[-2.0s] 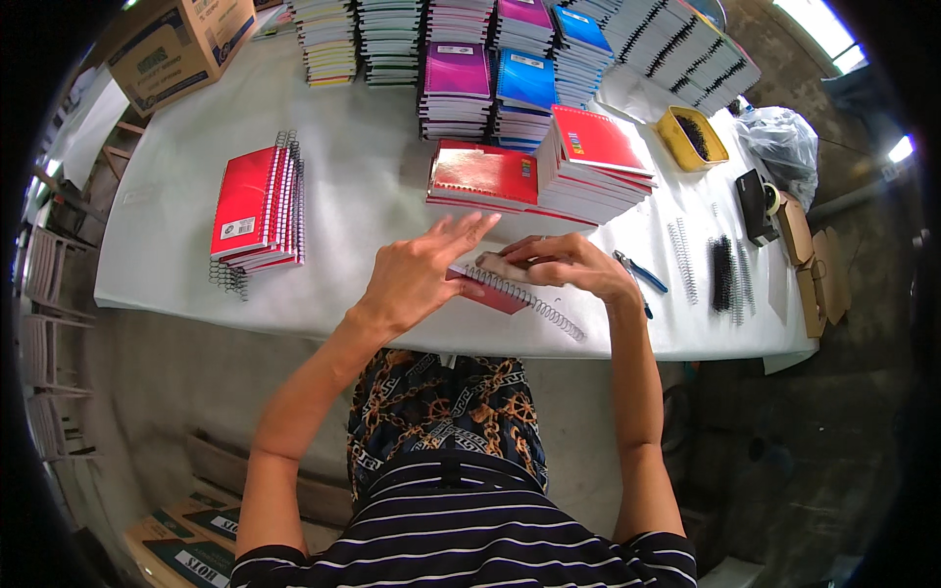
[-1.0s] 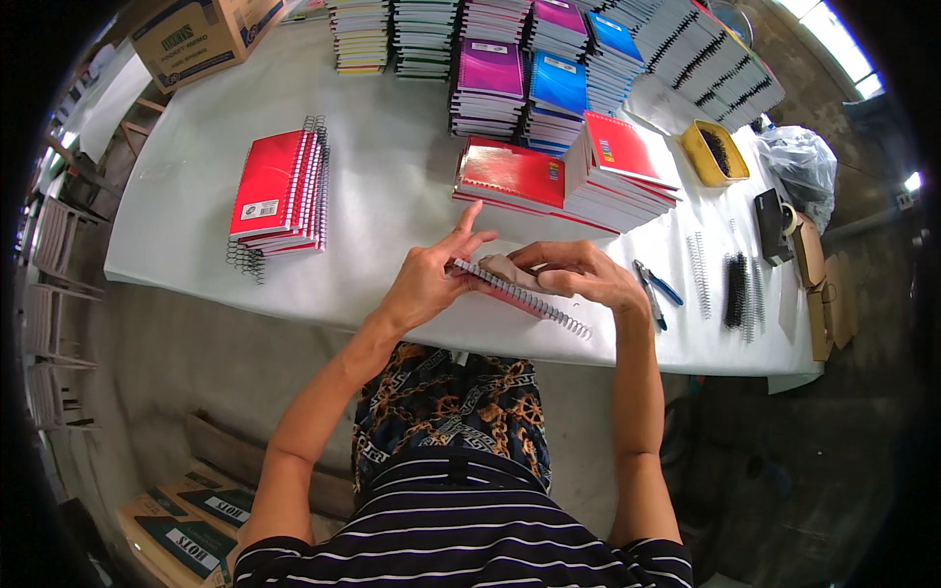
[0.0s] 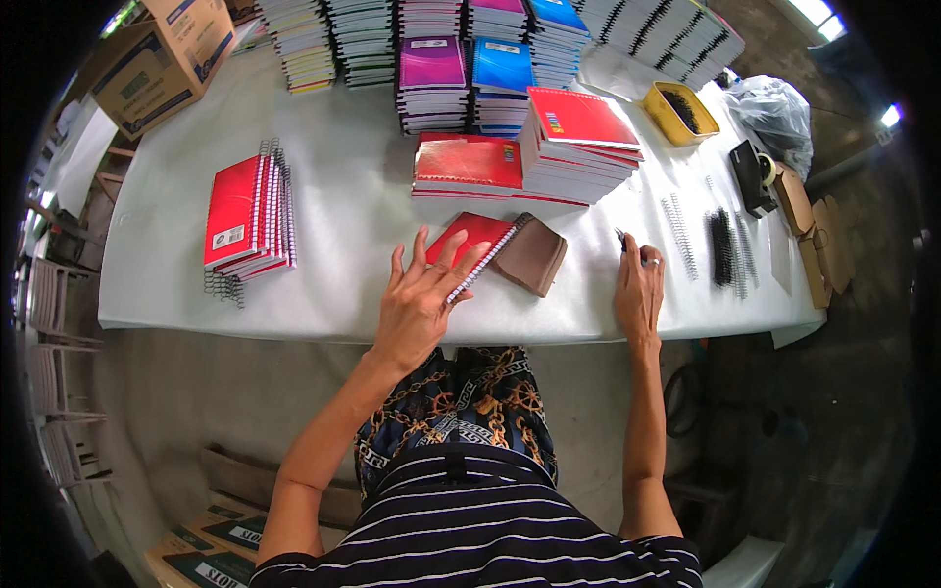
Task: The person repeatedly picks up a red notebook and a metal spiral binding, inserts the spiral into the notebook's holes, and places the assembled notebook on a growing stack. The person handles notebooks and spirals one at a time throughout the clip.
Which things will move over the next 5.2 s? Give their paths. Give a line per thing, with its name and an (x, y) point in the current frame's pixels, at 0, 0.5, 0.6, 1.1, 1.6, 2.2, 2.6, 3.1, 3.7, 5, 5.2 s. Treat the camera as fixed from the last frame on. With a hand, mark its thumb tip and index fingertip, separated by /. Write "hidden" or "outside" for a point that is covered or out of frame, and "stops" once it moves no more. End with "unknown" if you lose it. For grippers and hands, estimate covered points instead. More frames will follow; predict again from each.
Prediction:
red notebook: (468, 247) (469, 238) (469, 236) (454, 234) (251, 168) (244, 213) (229, 210) stops
red notebook: (469, 159) (469, 159) (469, 159) (469, 159) (469, 159) (469, 159) (461, 164) (479, 219) (463, 281) stops
metal spiral binding: (484, 260) (481, 246) (481, 242) (474, 240) (225, 160) (217, 236) (212, 236) (203, 236) stops
blue-handled pliers: (628, 248) (482, 311) (484, 308) (505, 302) (630, 258) stops
left hand: (472, 296)/(475, 240) (455, 282)/(463, 228) (450, 279)/(462, 224) (425, 271)/(457, 215) (203, 227)/(198, 143) (236, 208)/(218, 183) (249, 172)/(215, 120) (476, 280)/(457, 210) (469, 291)/(413, 176) (488, 291)/(516, 240) (491, 293)/(515, 240)
right hand: (619, 263)/(626, 241) (478, 329)/(485, 295) (480, 327)/(486, 292) (501, 308)/(487, 291) (430, 243)/(458, 143) (364, 181)/(333, 160) (487, 188)/(470, 155) (484, 243)/(485, 222) (476, 292)/(486, 275) (529, 291)/(527, 272) (525, 292)/(523, 277)

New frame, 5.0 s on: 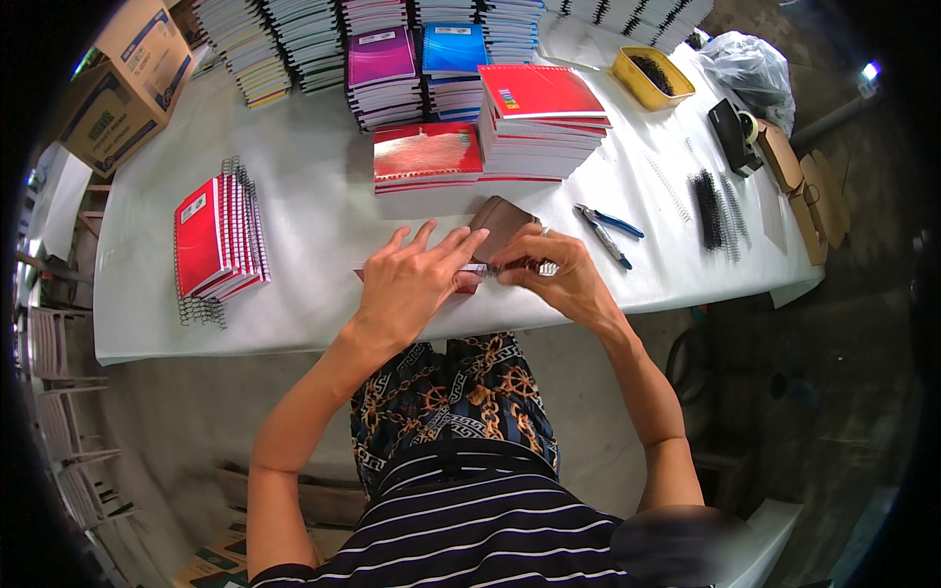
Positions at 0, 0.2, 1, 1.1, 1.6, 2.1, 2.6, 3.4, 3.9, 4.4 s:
red notebook: (441, 275) (438, 276) (426, 290) (434, 285) (432, 282) (431, 276) (418, 275) (408, 267) (421, 251) (433, 242)
metal spiral binding: (522, 268) (520, 267) (519, 299) (523, 301) (523, 282) (505, 278) (479, 274) (434, 250) (435, 263) (452, 246)
brown pad: (503, 225) (503, 225) (496, 232) (499, 234) (495, 256) (498, 241) (452, 250) (437, 230) (509, 236) (509, 236)
blue-handled pliers: (607, 232) (607, 232) (607, 232) (607, 232) (607, 232) (607, 232) (607, 232) (607, 232) (549, 267) (478, 308)
left hand: (462, 281)/(484, 225) (465, 282)/(483, 226) (474, 315)/(498, 247) (468, 298)/(493, 226) (445, 286)/(457, 204) (442, 278)/(448, 197) (428, 279)/(409, 184) (411, 276)/(395, 203) (438, 295)/(423, 242) (450, 287)/(441, 235)
right hand: (502, 277)/(498, 257) (499, 278)/(496, 263) (508, 265)/(516, 236) (506, 271)/(502, 230) (541, 261)/(499, 252) (530, 251)/(486, 245) (494, 256)/(460, 247) (476, 238)/(447, 224) (557, 252)/(576, 204) (477, 331)/(468, 294)

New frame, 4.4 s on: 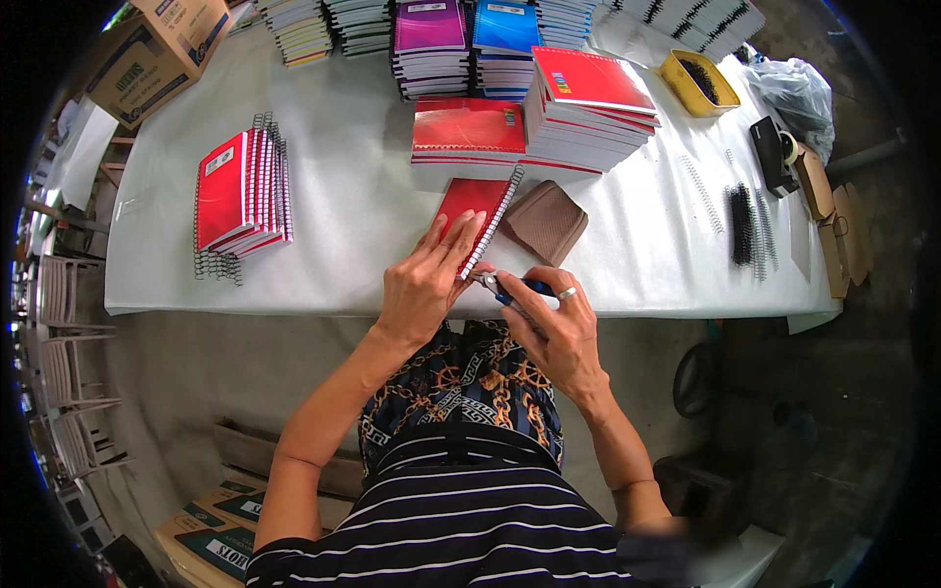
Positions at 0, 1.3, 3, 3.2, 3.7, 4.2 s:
red notebook: (473, 218) (219, 178) (214, 192) stops
red notebook: (469, 126) (460, 123) (454, 256) (446, 258) stops
metal spiral binding: (491, 225) (240, 167) (237, 175) stops
metal spiral binding: hidden hidden (717, 199) (703, 177) (540, 255) (568, 262)
blue-handled pliers: (512, 291) (657, 229) stops
left hand: (481, 266)/(480, 212) (277, 218)/(239, 159) (498, 262)/(514, 205) (491, 262)/(497, 203) (481, 264)/(508, 211) (499, 276)/(520, 218)
right hand: (505, 315)/(501, 276) (473, 146)/(471, 132) (701, 170)/(701, 161) (685, 169)/(687, 155) (522, 267)/(517, 239) (514, 275)/(522, 259)

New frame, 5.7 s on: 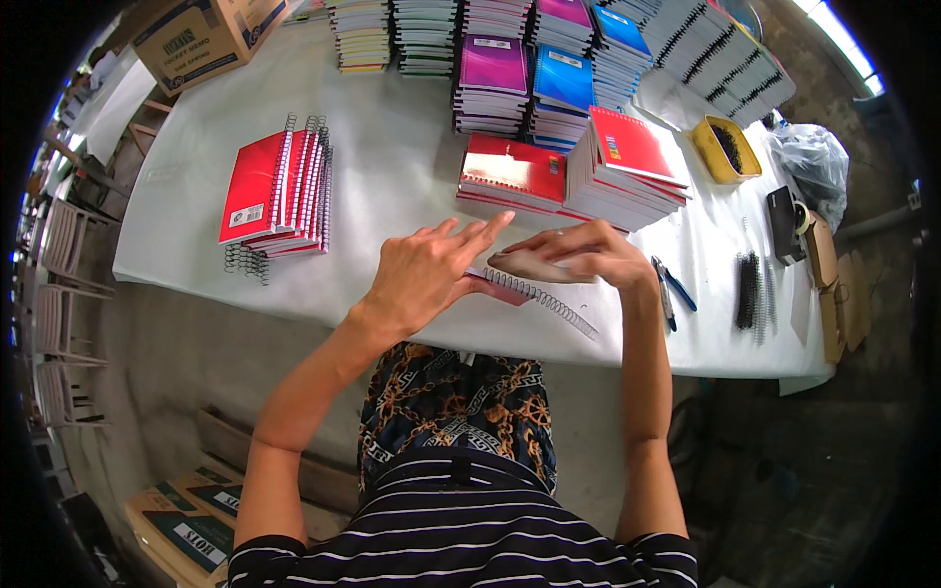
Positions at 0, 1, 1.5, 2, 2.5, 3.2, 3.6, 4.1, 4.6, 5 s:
red notebook: (485, 285) (481, 278) (466, 238) (480, 257) (488, 253) (231, 162) (185, 141) (255, 180) (271, 183) (271, 183)
metal spiral binding: (544, 297) (500, 276) (472, 235) (502, 265) (506, 261) (238, 153) (159, 170) (225, 205) (237, 200) (237, 200)
brown pad: (538, 266) (498, 252) (571, 264) (578, 268) stops
blue-handled pliers: (670, 290) (670, 290) (670, 290) (574, 327) (516, 333) (667, 287) stops
left hand: (468, 287)/(505, 208) (465, 274)/(448, 187) (473, 274)/(477, 214) (495, 305)/(487, 248) (489, 295)/(492, 236) (244, 200)/(227, 140) (137, 172)/(170, 114) (243, 156)/(269, 157) (270, 102)/(273, 110) (300, 109)/(300, 118)
right hand: (564, 274)/(527, 264) (528, 253)/(496, 245) (584, 294)/(597, 254) (566, 329)/(568, 297) (513, 335)/(518, 342) (628, 249)/(645, 218) (238, 178)/(224, 141) (347, 128)/(356, 139) (263, 275)/(267, 251) (289, 266)/(286, 263)

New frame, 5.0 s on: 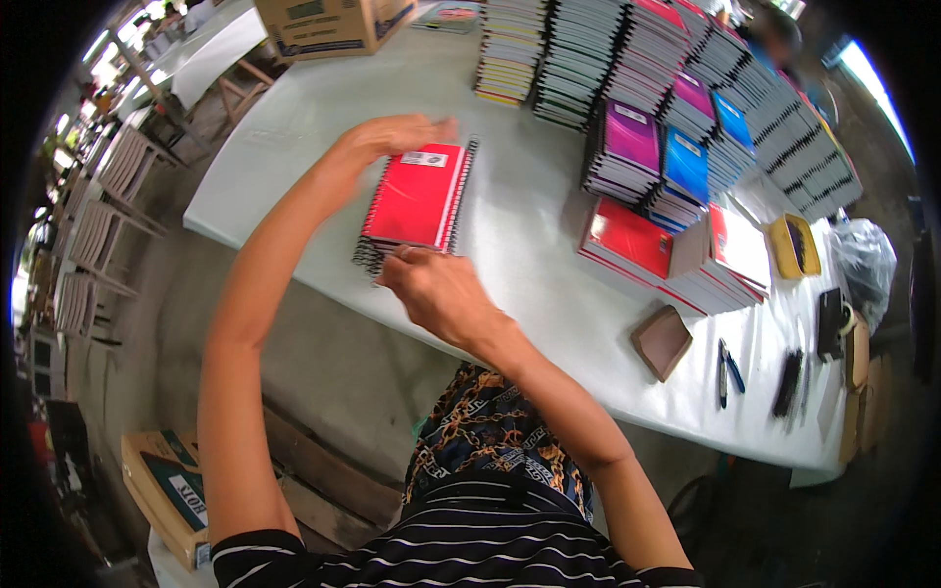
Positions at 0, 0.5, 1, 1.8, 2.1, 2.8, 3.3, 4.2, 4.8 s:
red notebook: (628, 238) (630, 239) (617, 334) (593, 348) (597, 352) (607, 352) (598, 345) (586, 359) (594, 358)
metal spiral binding: hidden hidden hidden hidden hidden (808, 373) (660, 370) (637, 379) (650, 392)
left hand: (448, 121)/(437, 128) (544, 323)/(569, 247) (584, 354)/(612, 300) (598, 351)/(638, 324) (602, 351)/(640, 326) (611, 361)/(651, 326) (611, 359)/(646, 328) (593, 376)/(636, 339) (601, 369)/(634, 308)
right hand: (417, 274)/(413, 269) (630, 271)/(633, 258) (645, 347)/(663, 329) (676, 358)/(703, 350) (790, 357)/(804, 364) (807, 357)/(810, 359) (647, 368)/(652, 354) (655, 367)/(669, 340) (679, 374)/(645, 350)

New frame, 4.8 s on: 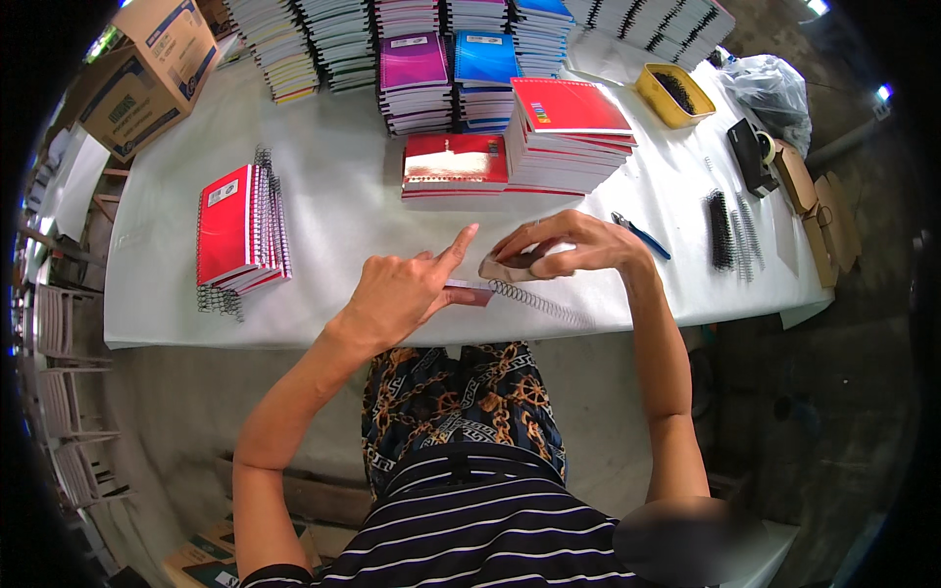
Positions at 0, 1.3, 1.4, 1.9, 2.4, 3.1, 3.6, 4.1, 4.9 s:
red notebook: (453, 294) (454, 284) (454, 284) (455, 279) (459, 279) (420, 238) (444, 252) (445, 245) (272, 174)
metal spiral binding: (535, 301) (522, 283) (532, 291) (505, 282) (485, 272) (431, 223) (466, 256) (463, 247) (287, 166)
brown pad: (515, 266) (507, 264) (483, 256) (489, 252) (474, 248) (537, 229) (531, 250) stops
blue-handled pliers: (641, 237) (641, 237) (641, 237) (641, 237) (641, 237) (641, 237) (609, 245) (475, 317) (615, 233)
left hand: (470, 302)/(472, 224) (449, 293)/(452, 204) (445, 292)/(449, 205) (445, 288)/(431, 192) (433, 276)/(413, 197) (405, 259)/(408, 212) (458, 296)/(453, 242) (438, 289)/(445, 232) (287, 222)/(260, 160)
right hand: (547, 269)/(507, 260) (532, 270)/(490, 257) (523, 271)/(486, 256) (508, 261)/(480, 250) (507, 245)/(465, 241) (541, 256)/(543, 219) (600, 267)/(607, 241) (481, 331)/(482, 293) (614, 242)/(615, 230)

